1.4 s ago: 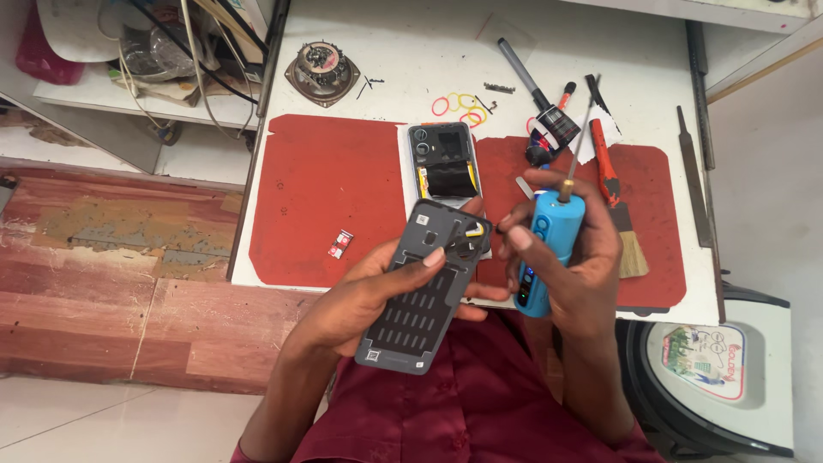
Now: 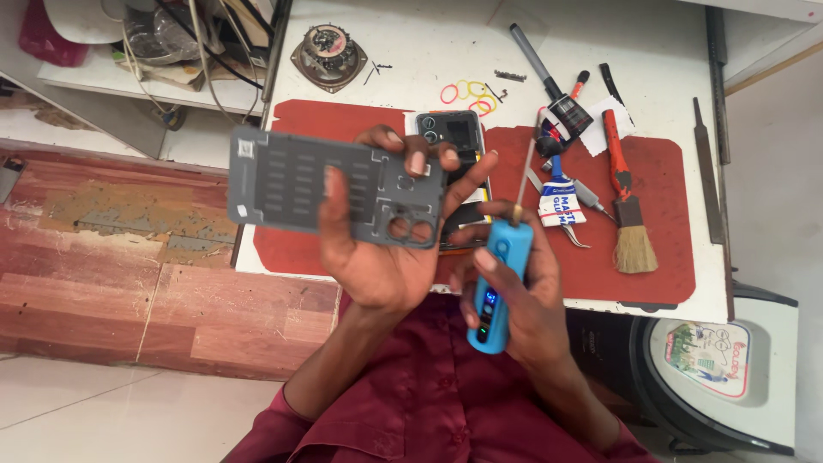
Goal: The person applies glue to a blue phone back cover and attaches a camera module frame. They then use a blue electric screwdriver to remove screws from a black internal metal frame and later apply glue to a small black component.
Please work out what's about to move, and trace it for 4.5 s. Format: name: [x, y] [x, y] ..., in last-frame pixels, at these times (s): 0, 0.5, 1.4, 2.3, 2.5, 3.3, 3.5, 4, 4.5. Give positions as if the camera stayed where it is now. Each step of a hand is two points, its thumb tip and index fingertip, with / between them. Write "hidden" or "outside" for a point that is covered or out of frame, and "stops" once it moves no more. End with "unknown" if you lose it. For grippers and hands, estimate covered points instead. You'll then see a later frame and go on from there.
blue phone back cover with gray inner side: [337, 186] [313, 175] [312, 177] [312, 175] [312, 177] [320, 177] [322, 176] [325, 176] [332, 176]
blue electric screwdriver tool: [499, 283] [460, 342] [463, 344] [462, 345] [463, 345] [464, 342] stops
left hand: [323, 178]/[398, 159] [309, 176]/[382, 179] [311, 172]/[379, 181] [314, 162]/[381, 185] [314, 164]/[381, 189] [321, 162]/[384, 190] [322, 162]/[384, 191] [326, 161]/[384, 191] [332, 158]/[389, 192]
right hand: [480, 256]/[485, 209] [434, 352]/[424, 299] [442, 350]/[427, 304] [440, 353]/[424, 305] [442, 354]/[424, 306] [444, 349]/[430, 301] stops

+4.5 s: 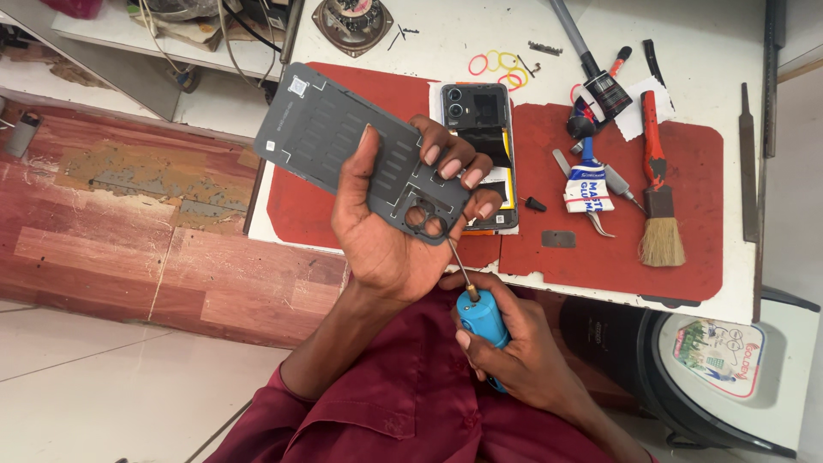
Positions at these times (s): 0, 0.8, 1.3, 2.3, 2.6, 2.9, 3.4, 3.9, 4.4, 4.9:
blue phone back cover with gray inner side: [363, 153] [367, 154] [368, 155] [366, 155] [368, 156] [368, 155] [370, 156] [357, 155] [535, 132] [548, 136]
blue electric screwdriver tool: [485, 331] [487, 329] [488, 327] [489, 325] [491, 323] [491, 322] [493, 322] [502, 313] [532, 261] [551, 267]
left hand: [364, 134]/[422, 174] [367, 136]/[424, 179] [369, 138]/[425, 180] [368, 138]/[425, 184] [368, 139]/[425, 186] [368, 137]/[428, 184] [371, 140]/[428, 185] [361, 142]/[423, 172] [445, 162]/[492, 123] [492, 232]/[485, 157]
right hand: [461, 336]/[450, 285] [463, 330]/[452, 282] [464, 329]/[455, 280] [465, 328]/[456, 277] [466, 324]/[457, 275] [467, 323]/[458, 274] [466, 320]/[461, 271] [473, 310]/[475, 269] [497, 240]/[537, 207] [528, 240]/[557, 207]

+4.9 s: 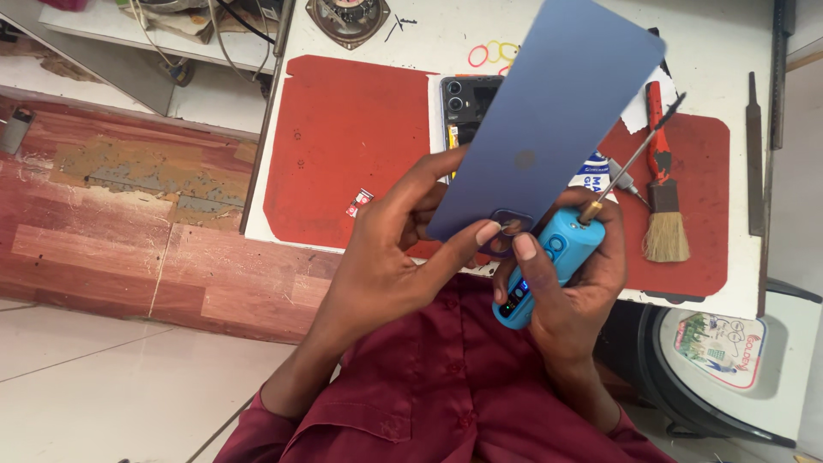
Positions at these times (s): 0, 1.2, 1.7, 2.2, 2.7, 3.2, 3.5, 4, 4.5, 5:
blue phone back cover with gray inner side: [547, 129] [507, 335] [504, 321] [507, 308] [566, 288] [632, 273] [630, 279] [550, 150] [528, 125] [557, 122]
blue electric screwdriver tool: [550, 264] [579, 273] [590, 287] [585, 277] [573, 241] [561, 228] [564, 229] [557, 249] [564, 250] [580, 256]
left hand: [489, 229]/[482, 151] [468, 292]/[470, 261] [487, 286]/[488, 253] [492, 277]/[486, 244] [492, 266]/[497, 228] [484, 261]/[490, 237] [489, 271]/[490, 244] [492, 244]/[490, 221] [479, 245]/[453, 154] [480, 240]/[490, 208]
right hand: [526, 237]/[556, 202] [525, 273]/[573, 218] [541, 301]/[557, 260] [538, 297]/[554, 247] [569, 261]/[566, 214] [542, 259]/[568, 204] [557, 264]/[569, 208] [525, 223]/[564, 194] [541, 220]/[571, 180] [548, 226]/[585, 197]

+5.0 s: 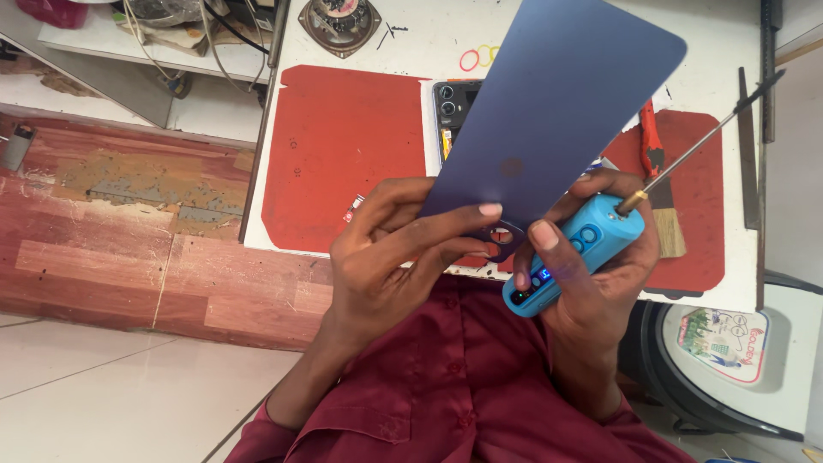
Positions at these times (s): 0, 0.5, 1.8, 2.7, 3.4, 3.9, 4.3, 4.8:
blue phone back cover with gray inner side: [547, 122] [536, 124] [497, 114] [365, 122] [355, 126] stops
blue electric screwdriver tool: [574, 253] [577, 254] [565, 239] [523, 298] [480, 330] [477, 326] stops
left hand: [475, 240]/[483, 209] [462, 230]/[472, 228] [480, 205]/[416, 102] [346, 138]/[421, 91] [330, 147]/[419, 93] [326, 142]/[422, 99] [320, 137]/[419, 99] [324, 137]/[427, 101]
right hand: [542, 225]/[577, 195] [540, 227]/[583, 199] [529, 206]/[565, 168] [483, 293]/[488, 231] [457, 334]/[452, 285] [458, 332]/[443, 275] stops

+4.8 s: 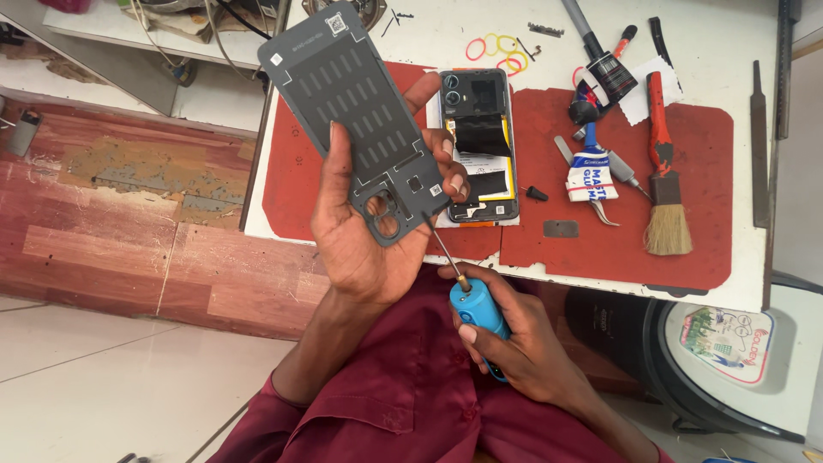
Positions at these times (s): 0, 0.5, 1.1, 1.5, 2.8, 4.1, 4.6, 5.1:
blue phone back cover with gray inner side: [356, 122] [358, 124] [358, 126] [362, 128] [372, 135] [370, 139] [378, 140] [381, 140]
left hand: [325, 130]/[430, 95] [330, 130]/[430, 96] [328, 132]/[429, 99] [330, 133]/[431, 101] [337, 132]/[439, 101] [336, 134]/[436, 100] [346, 133]/[448, 106] [352, 133]/[456, 112]
right hand: [460, 327]/[448, 274] [463, 323]/[453, 271] [464, 320]/[456, 266] [462, 319]/[454, 266] [468, 318]/[460, 262] [468, 313]/[463, 257] stops

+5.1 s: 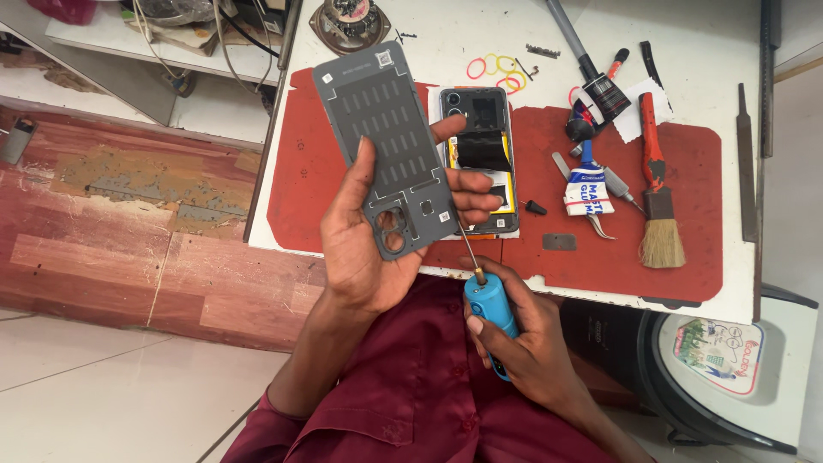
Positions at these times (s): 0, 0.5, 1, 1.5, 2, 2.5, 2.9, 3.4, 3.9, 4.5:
blue phone back cover with gray inner side: [386, 150] [399, 150] [369, 127] [379, 145] stops
blue electric screwdriver tool: [491, 319] [493, 313] [502, 309] [493, 311] [492, 320] [474, 318] [478, 327] [475, 316] [521, 326] [740, 122]
left hand: [358, 143]/[458, 124] [371, 144]/[477, 137] [384, 146]/[419, 136] [357, 132]/[347, 122] [487, 235]/[517, 233] [457, 215]/[476, 233] [451, 215]/[470, 230] [434, 215]/[461, 221] [290, 164]/[313, 152] [105, 180]/[104, 182]
right hand: [468, 318]/[466, 263] [469, 310]/[471, 251] [484, 297]/[484, 233] [486, 291]/[466, 240] [508, 261]/[469, 259] [476, 264]/[459, 275] [475, 271]/[463, 290] [473, 277]/[455, 274] [522, 265]/[493, 282] [700, 102]/[730, 58]

